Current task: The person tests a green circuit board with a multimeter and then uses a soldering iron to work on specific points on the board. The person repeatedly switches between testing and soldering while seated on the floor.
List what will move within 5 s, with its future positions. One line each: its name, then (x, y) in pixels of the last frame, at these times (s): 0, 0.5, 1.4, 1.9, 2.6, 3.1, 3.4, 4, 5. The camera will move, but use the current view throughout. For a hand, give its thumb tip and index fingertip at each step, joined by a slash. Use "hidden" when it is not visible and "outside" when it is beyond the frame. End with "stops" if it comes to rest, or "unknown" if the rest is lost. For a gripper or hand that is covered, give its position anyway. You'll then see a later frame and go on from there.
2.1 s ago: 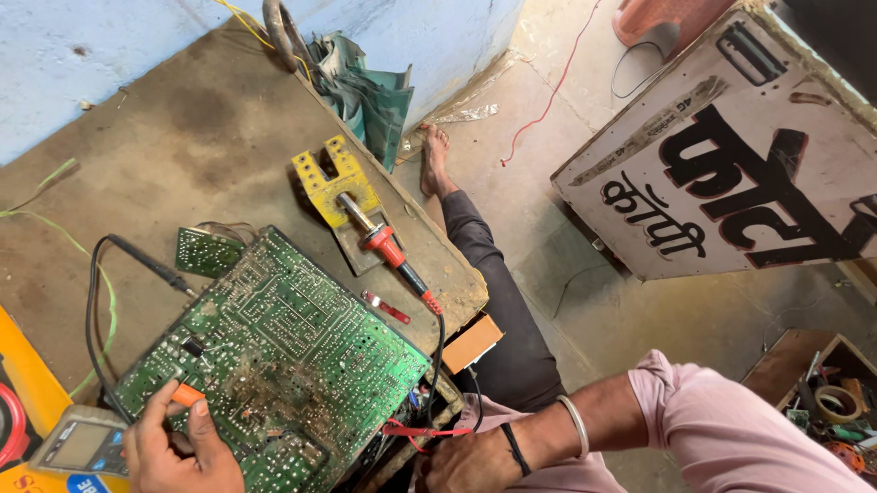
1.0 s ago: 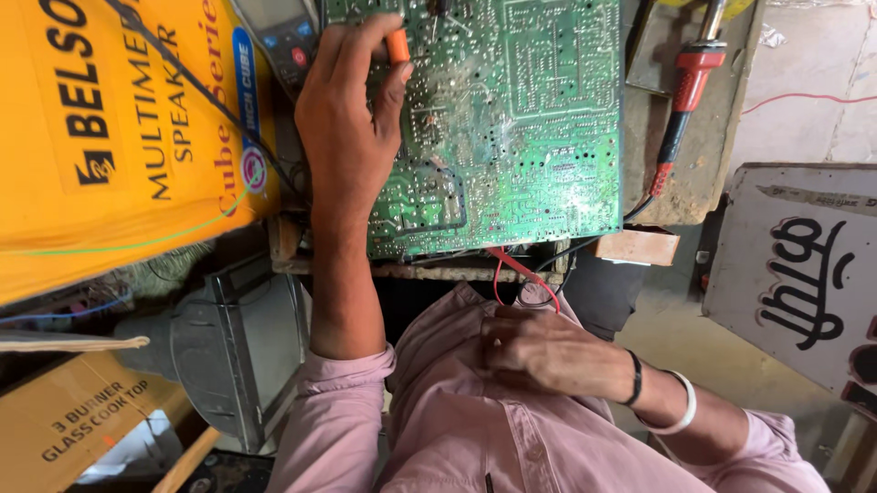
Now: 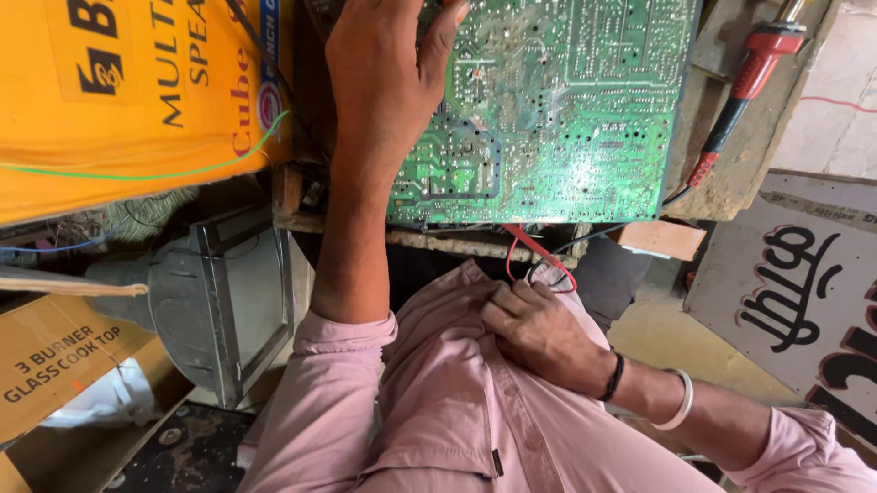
red and black soldering iron: (761, 59) (761, 59) (759, 87) (772, 205) (691, 172) (664, 189) (665, 183) (656, 189) (661, 190)
right hand: (496, 339)/(489, 315) (525, 372)/(490, 327) (732, 147)/(748, 127) (817, 243)/(802, 215) (714, 186)/(713, 170) (674, 205)/(684, 187) (666, 204)/(689, 184) (677, 218)/(668, 193) (694, 221)/(677, 196)

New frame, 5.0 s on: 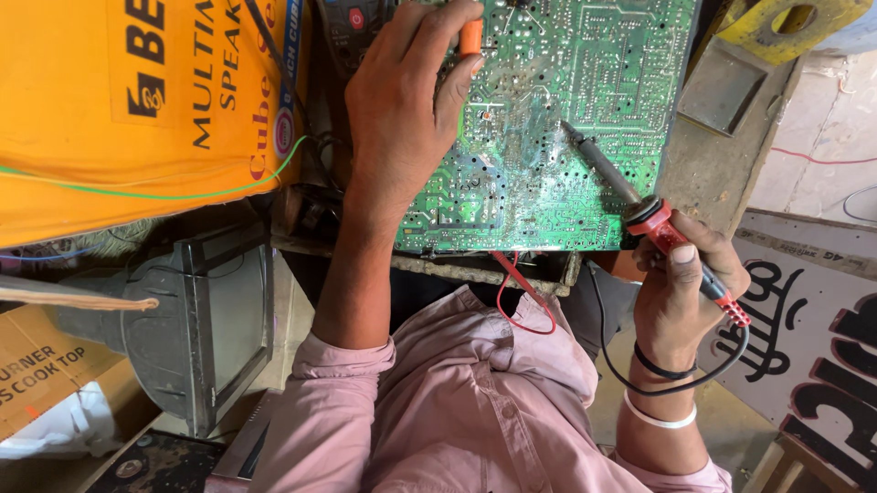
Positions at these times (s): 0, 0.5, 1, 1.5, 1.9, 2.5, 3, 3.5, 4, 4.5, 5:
red and black soldering iron: (655, 225) (651, 224) (742, 208) (805, 133) (798, 117) (761, 79) stops
left hand: (484, 57)/(470, 12) (484, 59)/(472, 13) (485, 56)/(474, 11) (496, 42)/outside (500, 36)/outside (491, 34)/outside (483, 32)/outside (484, 31)/outside (480, 34)/outside stops
right hand: (688, 256)/(671, 231) (681, 253)/(667, 230) (768, 239)/(748, 211) (803, 149)/(822, 138) (780, 142)/(817, 116) (766, 86)/(778, 66) (690, 33)/(686, 36) (694, 19)/(703, 10) (708, 6)/(719, 4) (702, 20)/(701, 16) (700, 13)/outside

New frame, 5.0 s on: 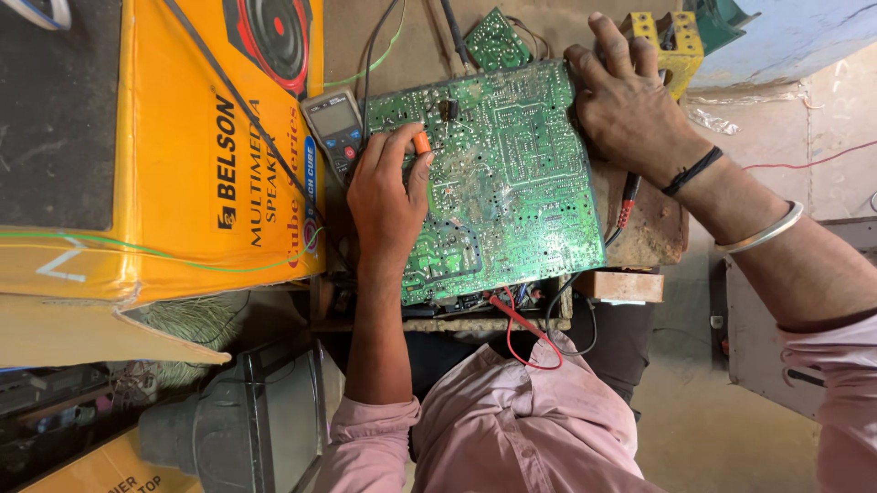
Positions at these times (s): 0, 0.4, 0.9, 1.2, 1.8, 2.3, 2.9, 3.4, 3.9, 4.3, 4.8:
right hand: (587, 105)/(590, 94) (615, 153)/(621, 156) (525, 187)/(528, 177) (519, 186)/(520, 175) (514, 188)/(513, 180) (517, 184)/(520, 175) (510, 187)/(511, 176) (498, 200)/(498, 182) (488, 221)/(492, 201) (487, 221)/(487, 197) (505, 202)/(509, 190)

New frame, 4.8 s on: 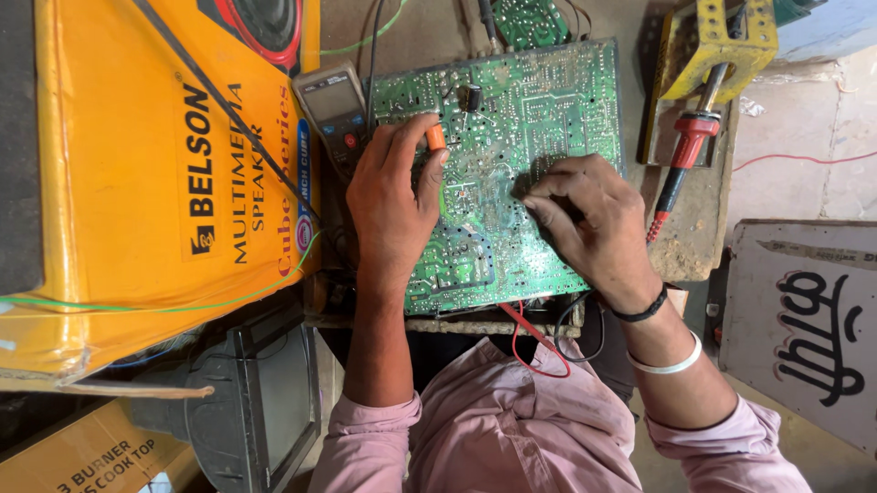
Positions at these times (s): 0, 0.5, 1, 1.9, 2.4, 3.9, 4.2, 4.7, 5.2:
right hand: (526, 209)/(533, 195) (526, 190)/(529, 168) (497, 179)/(502, 162) (566, 159)/(569, 148) (540, 183)/(547, 170) (534, 181)/(536, 168) (534, 183)/(539, 170) (533, 180)/(536, 170) (531, 188)/(537, 179)

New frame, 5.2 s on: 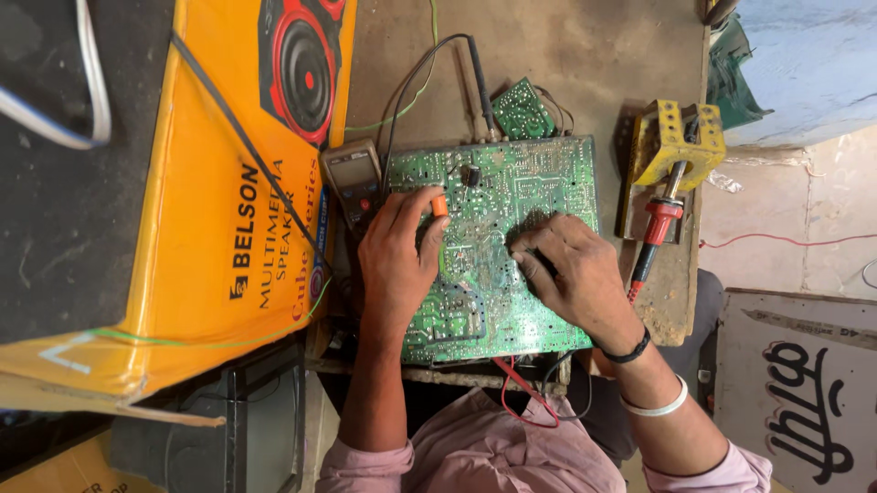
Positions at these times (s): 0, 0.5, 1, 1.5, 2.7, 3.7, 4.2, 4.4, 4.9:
right hand: (518, 255)/(523, 247) (522, 250)/(530, 242) (534, 245)/(544, 239) (576, 240)/(584, 239) (529, 259)/(538, 250) (531, 259)/(542, 249) stops

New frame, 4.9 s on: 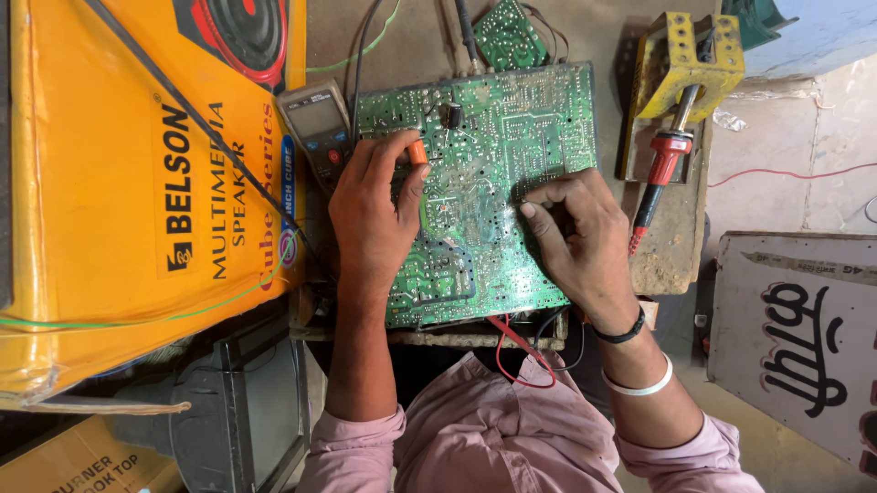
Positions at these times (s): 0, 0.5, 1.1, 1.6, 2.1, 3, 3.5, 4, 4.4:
right hand: (525, 207)/(538, 200) (561, 187)/(567, 189) (567, 185)/(570, 190) (566, 185)/(569, 190) (564, 188)/(568, 187) (526, 209)/(535, 197) (525, 211)/(533, 199) (540, 209)/(546, 201) (681, 288)/(675, 292)

